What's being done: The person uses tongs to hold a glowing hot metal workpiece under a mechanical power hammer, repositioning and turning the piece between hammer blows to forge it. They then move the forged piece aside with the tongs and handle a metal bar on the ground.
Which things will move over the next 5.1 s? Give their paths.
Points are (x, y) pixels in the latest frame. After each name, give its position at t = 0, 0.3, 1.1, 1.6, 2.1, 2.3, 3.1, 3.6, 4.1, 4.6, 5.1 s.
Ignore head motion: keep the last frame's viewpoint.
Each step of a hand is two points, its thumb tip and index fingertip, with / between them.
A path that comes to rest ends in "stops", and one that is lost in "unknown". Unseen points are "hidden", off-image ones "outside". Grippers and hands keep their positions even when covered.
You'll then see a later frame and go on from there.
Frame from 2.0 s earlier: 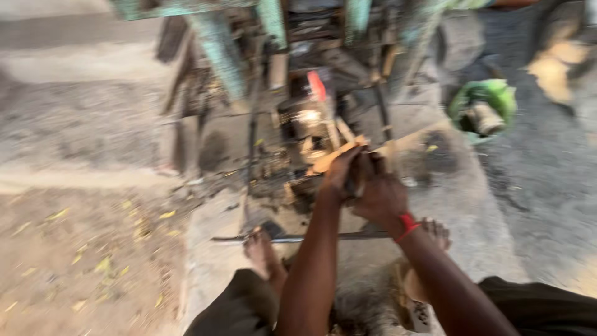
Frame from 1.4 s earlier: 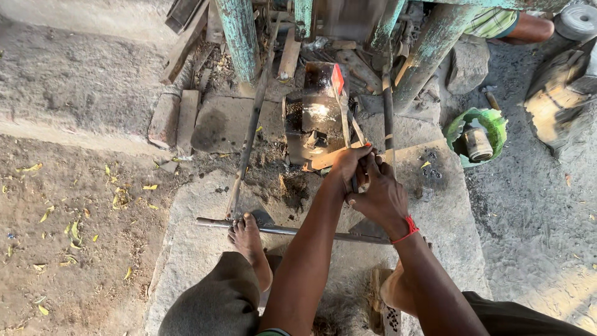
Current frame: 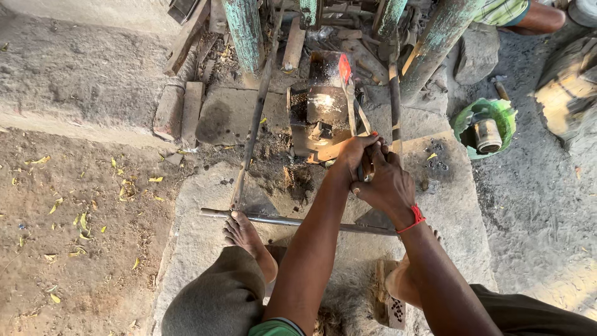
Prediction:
long blacksmith tongs: (359, 130) (353, 125) (347, 136) (340, 138) (347, 135) (347, 132) (346, 132) (345, 130) (359, 130) (360, 120) (359, 122)
left hand: (376, 131)/(380, 138) (372, 129)/(376, 142) (374, 140)/(369, 154) (363, 147)/(356, 155) (368, 140)/(352, 153) (371, 137)/(367, 147) (363, 143)/(357, 146) (358, 144)/(351, 147) (369, 117)/(376, 126) (371, 110)/(381, 120) (374, 116)/(381, 126)
right hand: (356, 191)/(379, 141) (357, 186)/(367, 146) (353, 172)/(346, 165) (340, 184)/(337, 176) (349, 174)/(344, 169) (350, 173)/(345, 169) (344, 172)/(341, 166) (340, 173)/(339, 155) (374, 155)/(362, 148) (365, 184)/(391, 128) (363, 186)/(389, 133)

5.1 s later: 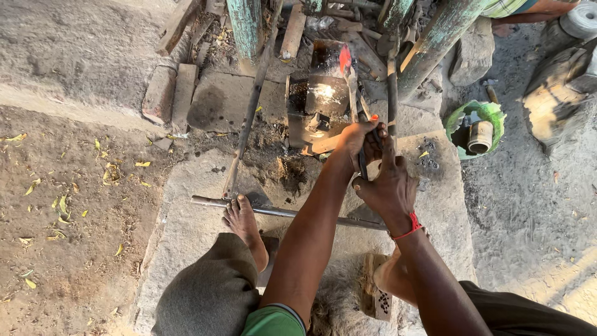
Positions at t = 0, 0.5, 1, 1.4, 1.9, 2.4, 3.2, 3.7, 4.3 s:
long blacksmith tongs: (361, 119) (361, 122) (360, 127) (357, 129) (352, 128) (352, 130) (344, 129) (354, 129) (362, 125)
glowing flat metal workpiece: (344, 59) (345, 61) (346, 66) (350, 71) (345, 65) (348, 68) (341, 69) (352, 67) (347, 66)
left hand: (376, 115)/(382, 125) (376, 120)/(381, 128) (382, 123)/(387, 135) (375, 145)/(371, 154) (365, 141)/(363, 156) (363, 146)/(361, 159) (357, 147)/(357, 156) (377, 139)/(366, 148) (379, 122)/(386, 136)
right hand: (361, 185)/(390, 132) (360, 192)/(389, 135) (362, 199)/(395, 152) (352, 185)/(352, 177) (352, 181)/(348, 175) (350, 182)/(348, 177) (338, 184)/(341, 176) (347, 180)/(345, 176) (359, 183)/(384, 138)

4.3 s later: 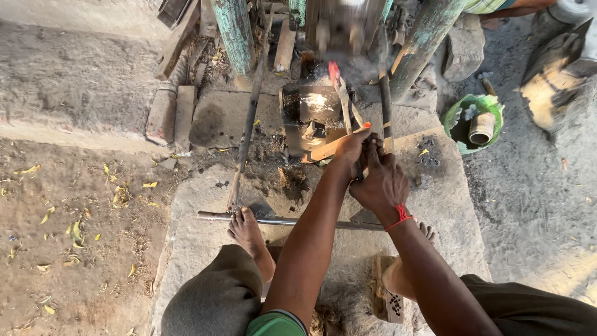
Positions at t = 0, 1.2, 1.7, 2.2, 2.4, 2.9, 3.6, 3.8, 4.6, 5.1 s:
left hand: (371, 123)/(378, 136) (372, 136)/(365, 155) (367, 136)/(360, 150) (362, 139)/(358, 149) (362, 138)/(360, 147) (361, 145)/(357, 150) (361, 145)/(356, 154) (357, 143)/(351, 153) (370, 139)/(361, 142) (366, 134)/(367, 142)
right hand: (355, 183)/(376, 137) (360, 169)/(356, 169) (357, 171)/(352, 168) (352, 170)/(348, 165) (351, 171)/(347, 164) (352, 176)/(349, 171) (350, 176)/(345, 169) (346, 175)/(342, 171) (374, 179)/(367, 159) (374, 172)/(364, 158)

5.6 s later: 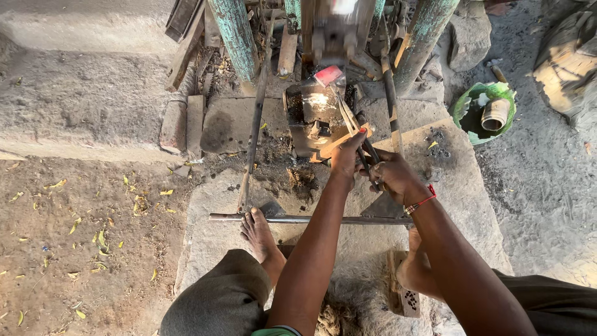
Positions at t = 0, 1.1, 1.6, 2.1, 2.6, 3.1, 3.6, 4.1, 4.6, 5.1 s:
long blacksmith tongs: (355, 133) (353, 126) (359, 118) (361, 116) (363, 115) (361, 115) (357, 111) (357, 111) (363, 121) (361, 135)
glowing flat metal workpiece: (327, 76) (332, 68) (333, 61) (333, 60) (333, 60) (330, 61) (326, 59) (326, 62) (328, 70) (329, 73)
left hand: (363, 130)/(366, 139) (357, 131)/(362, 136) (357, 124)/(371, 126) (359, 123)/(375, 125) (363, 121)/(379, 122) (360, 120)/(378, 122) (357, 120)/(374, 119) (357, 120)/(371, 118) (360, 128)/(368, 130) (352, 123)/(347, 126)
right hand: (371, 174)/(361, 157) (354, 167)/(355, 139) (361, 162)/(380, 124) (366, 161)/(384, 122) (370, 158)/(383, 122) (372, 157)/(382, 121) (365, 150)/(379, 115) (361, 146)/(378, 111) (375, 157)/(365, 148) (366, 176)/(356, 167)

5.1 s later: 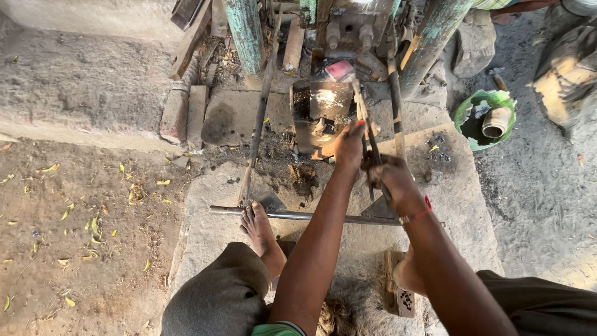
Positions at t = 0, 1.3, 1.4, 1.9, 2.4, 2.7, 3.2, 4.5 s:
long blacksmith tongs: (368, 133) (359, 138) (359, 137) (361, 135) (353, 141) (361, 128) (390, 108) (360, 139)
left hand: (361, 122)/(354, 124) (306, 119)/(309, 115) (306, 121)/(311, 116) (309, 122)/(313, 121) (314, 123)/(317, 122) (309, 123)/(312, 121) (305, 137)/(309, 135) (324, 136)/(325, 135)
right hand: (372, 174)/(363, 166) (361, 174)/(358, 165) (361, 172)/(358, 164) (367, 159)/(362, 156) (359, 171)/(353, 164) (366, 163)/(360, 157) (403, 139)/(395, 132) (368, 180)/(367, 173)

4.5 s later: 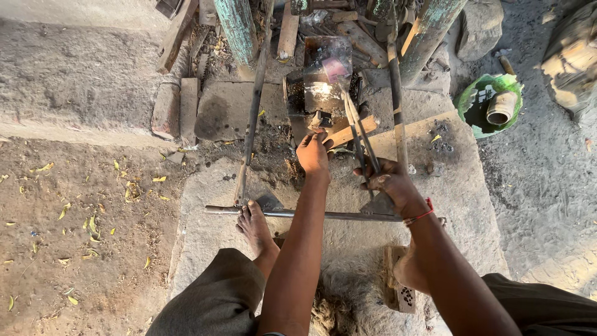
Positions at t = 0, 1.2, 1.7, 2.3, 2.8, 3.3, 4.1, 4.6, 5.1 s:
long blacksmith tongs: (359, 136) (373, 118) (374, 120) (372, 118) (365, 134) (364, 128) (360, 126) (364, 122) (356, 127)
glowing flat metal workpiece: (335, 68) (337, 61) (336, 65) (337, 65) (340, 63) (344, 63) (342, 60) (353, 57) (340, 64)
left hand: (321, 132)/(322, 131) (375, 101)/(396, 111) (391, 103)/(398, 110) (389, 105)/(395, 113) (385, 126)/(380, 145) (390, 141)/(373, 148) (375, 141)/(368, 145) (376, 141)/(367, 138) (376, 145)/(364, 149)
right hand: (367, 179)/(366, 172) (394, 178)/(401, 126) (387, 175)/(397, 136) (382, 176)/(393, 138) (373, 176)/(364, 170) (370, 176)/(366, 165) (366, 168)/(361, 163) (367, 165)/(361, 160) (359, 172)/(357, 166)

